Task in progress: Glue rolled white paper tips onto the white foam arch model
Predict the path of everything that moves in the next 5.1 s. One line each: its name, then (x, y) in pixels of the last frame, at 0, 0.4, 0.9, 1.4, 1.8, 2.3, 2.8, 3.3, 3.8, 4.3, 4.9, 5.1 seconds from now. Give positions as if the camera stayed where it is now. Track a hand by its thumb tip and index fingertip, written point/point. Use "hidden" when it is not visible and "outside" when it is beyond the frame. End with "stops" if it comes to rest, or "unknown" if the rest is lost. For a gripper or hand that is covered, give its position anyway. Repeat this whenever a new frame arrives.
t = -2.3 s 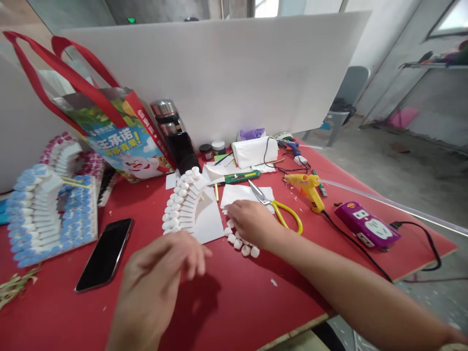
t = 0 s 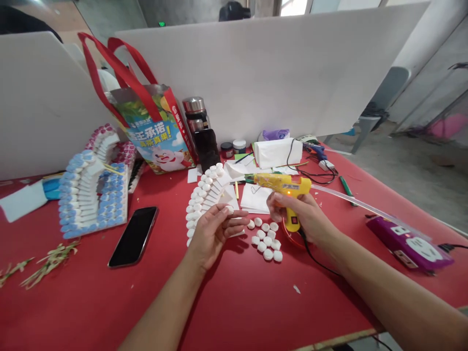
yellow hot glue gun: (288, 191) (282, 204) (277, 207) (276, 208) (276, 208) (276, 208) (276, 208) (279, 204) (329, 192) (331, 195) stops
rolled white paper tip: (230, 210) (228, 207) (229, 207) (230, 207) (230, 207) (230, 208) (228, 207) (231, 208) (230, 207) (234, 212) (242, 222) (236, 225)
left hand: (232, 208)/(231, 211) (228, 209)/(229, 205) (229, 209)/(230, 203) (230, 210)/(230, 202) (230, 210)/(229, 203) (229, 210)/(229, 204) (228, 208)/(227, 204) (231, 209)/(229, 206) (231, 209)/(229, 207) (236, 213)/(236, 211) (244, 225)/(247, 221) (234, 228)/(239, 224)
right hand: (273, 194)/(272, 204) (270, 210)/(275, 228) (265, 215)/(274, 230) (264, 217)/(276, 231) (264, 216)/(277, 231) (265, 216)/(279, 231) (264, 215)/(280, 232) (268, 209)/(275, 229) (312, 193)/(317, 204) (334, 220)/(338, 215) (286, 235)/(280, 228) (242, 222)/(240, 219)

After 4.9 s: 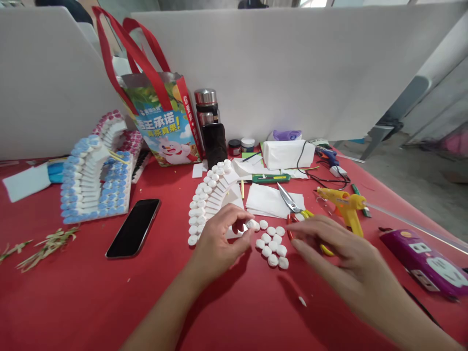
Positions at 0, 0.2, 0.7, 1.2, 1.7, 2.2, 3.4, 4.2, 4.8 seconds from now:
rolled white paper tip: (250, 224) (244, 226) (220, 226) (225, 233) (222, 235) (216, 236) stops
left hand: (252, 227)/(256, 223) (242, 230)/(247, 225) (220, 231)/(225, 226) (224, 237)/(226, 238) (222, 239)/(226, 234) (212, 235)/(214, 240) stops
right hand: (299, 243)/(292, 235) (251, 224)/(248, 221) (231, 221)/(229, 223) (231, 234)/(228, 232) (231, 238)/(229, 235) (225, 238)/(223, 237) (225, 238)/(222, 237) (231, 236)/(224, 233) (227, 236)/(224, 239)

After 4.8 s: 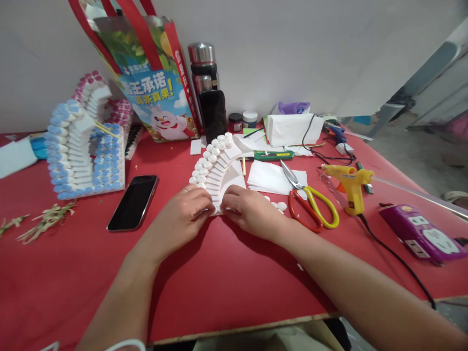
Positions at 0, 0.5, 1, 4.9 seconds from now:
loose white tissue sheet: (245, 145) (245, 145) (256, 130) hidden
left hand: (215, 209)/(215, 216) (212, 207)/(215, 210) (210, 202)/(215, 201) unknown
right hand: (227, 211)/(224, 214) (249, 167)/(243, 169) (269, 131)/(265, 128) unknown

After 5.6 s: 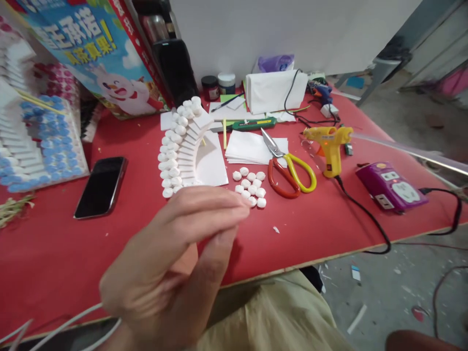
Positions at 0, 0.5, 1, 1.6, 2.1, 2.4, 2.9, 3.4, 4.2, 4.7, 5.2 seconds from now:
yellow hot glue gun: (331, 142) (331, 142) (331, 142) (331, 142) (331, 142) (331, 142) (331, 142) (330, 133) (277, 135) (272, 141) (269, 143)
rolled white paper tip: (237, 175) (237, 175) (237, 175) (237, 175) (235, 176) (227, 159) (231, 162) (233, 162) (218, 153) (214, 149) (215, 147)
loose white tissue sheet: hidden (249, 97) (224, 107) (217, 106) stops
left hand: (226, 224)/(252, 218) (215, 176)/(224, 163) (219, 175)/(232, 168) (220, 157)/(230, 155) (238, 175)/(238, 180) (232, 160)/(232, 158) (233, 165)/(235, 158) (235, 167)/(238, 154) (219, 155)/(216, 146) (213, 151)/(211, 144) (214, 152)/(211, 145)

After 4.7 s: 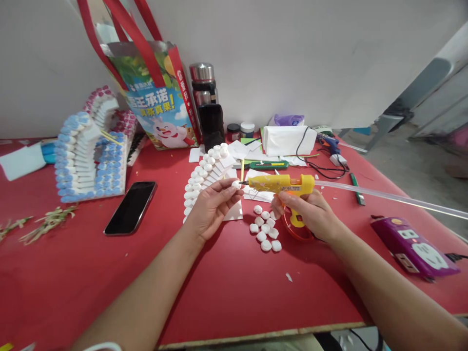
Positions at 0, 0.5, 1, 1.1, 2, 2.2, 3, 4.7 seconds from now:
yellow hot glue gun: (290, 188) (287, 190) (288, 190) (288, 190) (294, 183) (304, 178) (340, 193) (339, 195)
left hand: (237, 189)/(236, 182) (238, 190)/(236, 183) (237, 190)/(234, 183) (237, 189)/(234, 182) (237, 189)/(233, 183) (237, 189)/(233, 183) (233, 191)/(235, 183) (227, 193)/(230, 183)
right hand: (279, 193)/(280, 215) (278, 194)/(284, 216) (279, 193)/(288, 216) (279, 194)/(288, 216) (282, 188)/(289, 212) (293, 179)/(289, 197) (328, 203)/(341, 215) unknown

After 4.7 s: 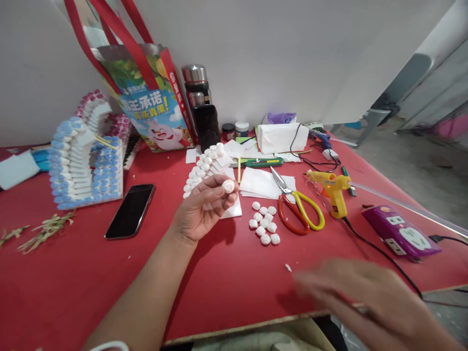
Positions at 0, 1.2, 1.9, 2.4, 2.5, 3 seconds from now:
rolled white paper tip: (228, 185) (239, 190) (234, 209) (228, 214) stops
left hand: (225, 191)/(227, 182) (237, 188)/(237, 187) (177, 163)/(185, 190) (184, 164)/(191, 189) (185, 164)/(193, 188) (192, 166)/(197, 189)

